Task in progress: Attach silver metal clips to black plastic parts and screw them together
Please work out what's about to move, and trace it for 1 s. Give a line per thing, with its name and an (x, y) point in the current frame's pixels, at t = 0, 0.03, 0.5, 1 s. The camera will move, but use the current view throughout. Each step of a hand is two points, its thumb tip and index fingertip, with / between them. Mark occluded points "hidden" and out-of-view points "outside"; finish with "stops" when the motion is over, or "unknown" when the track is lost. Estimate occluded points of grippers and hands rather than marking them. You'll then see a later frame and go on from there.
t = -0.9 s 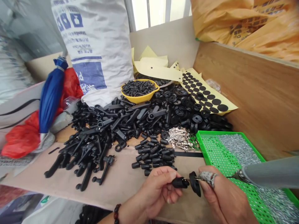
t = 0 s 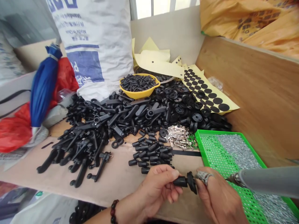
black plastic cylinder with metal clip: (180, 182) (180, 181) (185, 181) (187, 179)
black round plastic disc: (192, 182) (192, 182) (196, 184) (201, 182)
left hand: (182, 171)/(177, 180) (182, 171)/(177, 180) (188, 182)/(191, 184) (191, 184)/(193, 179)
right hand: (199, 183)/(194, 185) (198, 182)/(193, 184) (198, 181)/(195, 192) (202, 182)/(191, 174)

